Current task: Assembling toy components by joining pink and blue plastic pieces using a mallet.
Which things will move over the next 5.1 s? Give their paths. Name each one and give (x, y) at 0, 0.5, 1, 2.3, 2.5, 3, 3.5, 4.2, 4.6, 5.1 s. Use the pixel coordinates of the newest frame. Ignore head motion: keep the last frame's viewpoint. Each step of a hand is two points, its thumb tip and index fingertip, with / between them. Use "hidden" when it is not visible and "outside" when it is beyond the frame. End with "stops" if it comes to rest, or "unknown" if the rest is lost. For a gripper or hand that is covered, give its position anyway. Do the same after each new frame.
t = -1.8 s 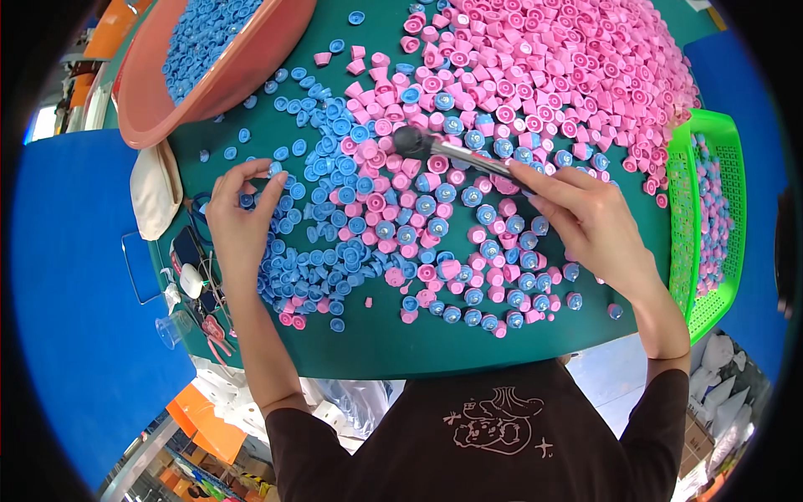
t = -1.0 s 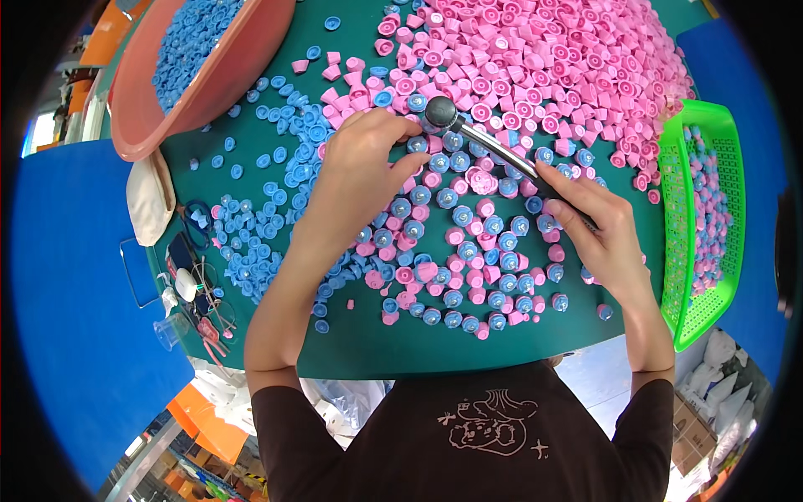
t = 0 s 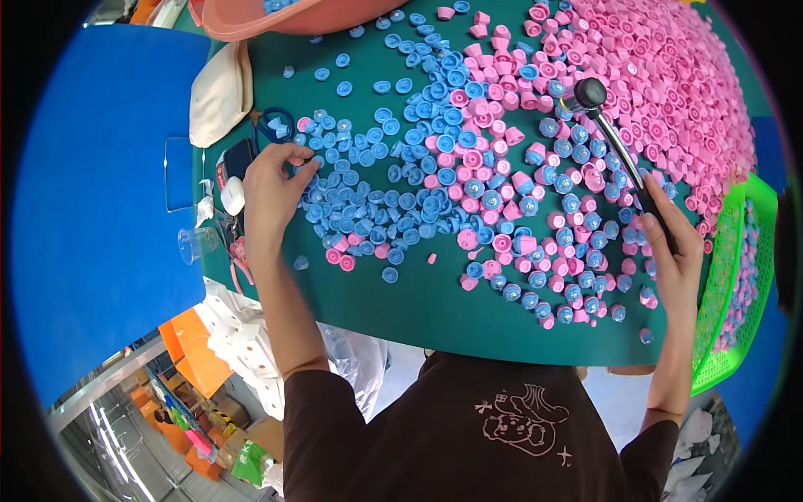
mallet with black grip: (622, 153) (580, 192) (553, 149) (602, 145) (598, 139) (578, 137) (617, 131) (614, 142) (587, 123) (614, 114)
blue plastic cap: (316, 162) (374, 130) (456, 124) (508, 131) stops
blue plastic cap: hidden hidden hidden hidden hidden hidden (345, 167) (531, 89) stops
left hand: (316, 167)/(308, 153) (372, 147)/(360, 122) (454, 144)/(451, 116) (322, 147)/(313, 141) (332, 169)/(318, 161) (333, 182)/(321, 173) (337, 170)/(327, 158) (520, 100)/(518, 81) (490, 77)/(485, 59) (508, 73)/(510, 57)
right hand: (646, 221)/(647, 181) (622, 248)/(616, 204) (600, 208)/(590, 165) (631, 212)/(629, 171) (625, 200)/(623, 160) (621, 197)/(614, 153) (644, 191)/(642, 149) (641, 204)/(641, 160) (623, 194)/(622, 145) (645, 195)/(649, 143)

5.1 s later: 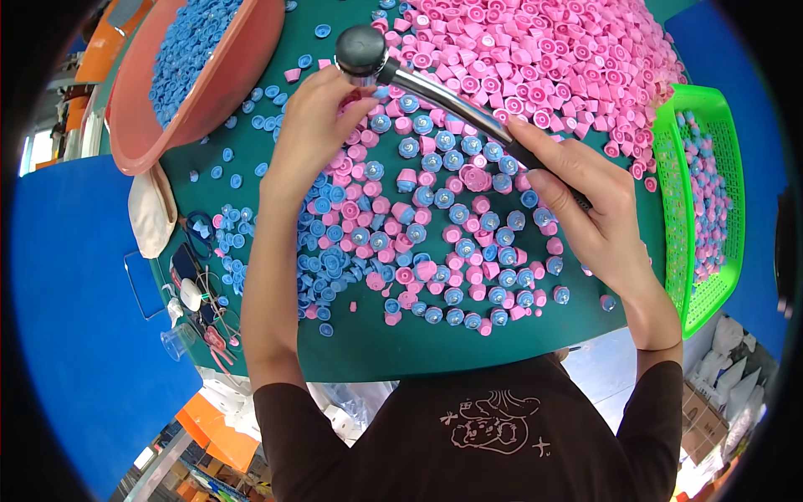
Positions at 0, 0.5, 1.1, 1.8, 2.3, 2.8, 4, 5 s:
mallet with black grip: (464, 110) (442, 133) (440, 141) (585, 132) (561, 141) (557, 146) (571, 125) (597, 139)
blue plastic cap: hidden hidden (241, 155) (260, 135) (474, 110) stops
blue plastic cap: hidden hidden hidden hidden hidden hidden (253, 200) (253, 173)
left hand: (369, 107)/(367, 90) (293, 133)/(285, 133) (241, 155)/(239, 162) (267, 143)/(258, 130) (466, 120)/(462, 98) (466, 121)/(457, 99) (253, 209)/(241, 202) (263, 184)/(249, 176)
right hand: (533, 178)/(514, 124) (513, 180)/(483, 138) (508, 184)/(481, 142) (609, 184)/(608, 142) (591, 197)/(587, 158) (587, 199)/(582, 159) (598, 184)/(593, 140) (615, 197)/(614, 161)

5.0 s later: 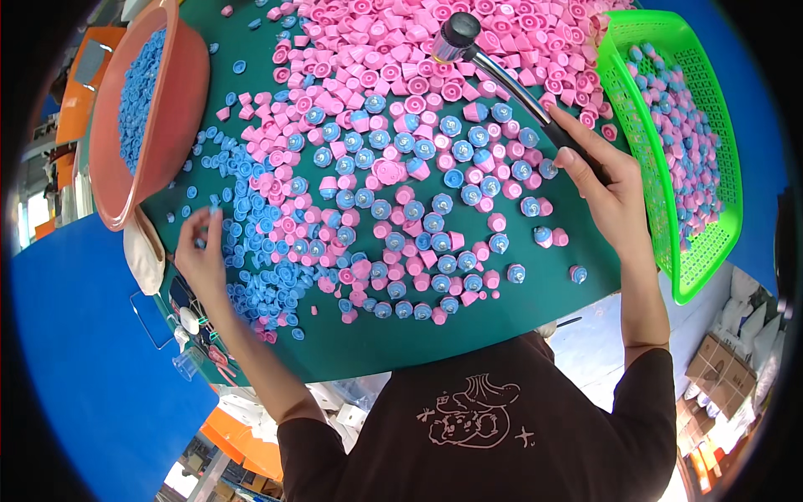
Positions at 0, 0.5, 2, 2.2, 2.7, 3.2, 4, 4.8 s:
mallet with black grip: (523, 97) (527, 117) (506, 142) (495, 168) (526, 148) (594, 114) (537, 147) (530, 153)
blue plastic cap: (213, 207) (414, 103) stops
blue plastic cap: hidden hidden hidden hidden (242, 258) (231, 248) (433, 132) (431, 133)
left hand: (222, 215)/(211, 210) (415, 109)/(400, 91) (225, 262)/(218, 255) (236, 255)/(229, 250) (241, 261)/(233, 255) (237, 250)/(227, 245) (436, 144)/(432, 120) (400, 144)/(387, 120)
right hand: (559, 156)/(551, 115) (559, 170)/(554, 126) (554, 198)/(538, 153) (549, 213)/(529, 172) (563, 200)/(558, 155) (599, 205)/(589, 156) (569, 210)/(571, 164) (567, 215)/(560, 169)

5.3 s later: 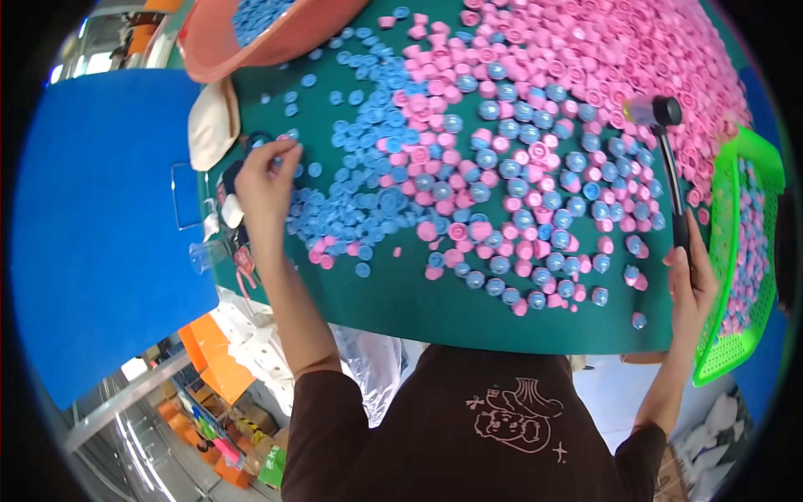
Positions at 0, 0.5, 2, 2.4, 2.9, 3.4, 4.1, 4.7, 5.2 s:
mallet with black grip: (674, 186) (654, 187) (645, 218) (648, 256) (643, 274) (636, 300) (629, 312) (638, 317) (663, 286)
blue plastic cap: (292, 136) (324, 133) (513, 206) hidden hidden hidden hidden hidden hidden
pink and blue toy piece: hidden hidden hidden hidden hidden (589, 245) (570, 232) hidden hidden
left hand: (300, 151)/(292, 142) (319, 139)/(312, 139) (507, 222)/(520, 198) (540, 285)/(555, 267) (561, 287)/(576, 267) (581, 255)/(590, 239) (567, 241)/(568, 215) (285, 212)/(277, 203) (283, 228)/(276, 220)
right hand: (676, 251)/(685, 215) (661, 252)/(672, 212) (653, 282)/(664, 243) (649, 313)/(663, 277) (641, 329)/(657, 295) (631, 348)/(649, 317) (620, 351)/(640, 323) (627, 355)/(644, 329) (650, 343)/(670, 312)

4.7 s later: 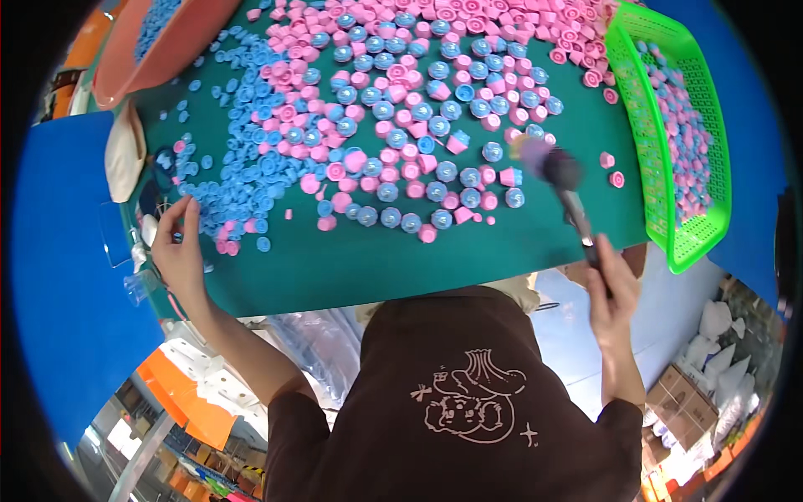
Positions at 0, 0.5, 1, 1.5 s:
mallet with black grip: (578, 218) (597, 179) (610, 134) (519, 106)
blue plastic cap: hidden hidden (223, 178) (216, 150)
left hand: (193, 201)/(187, 196) (196, 220)/(191, 216) (223, 186)/(218, 182) (216, 165)/(209, 160)
right hand: (582, 263)/(590, 227) (604, 243)/(615, 204) (602, 189)/(590, 162) (547, 167)/(545, 133)

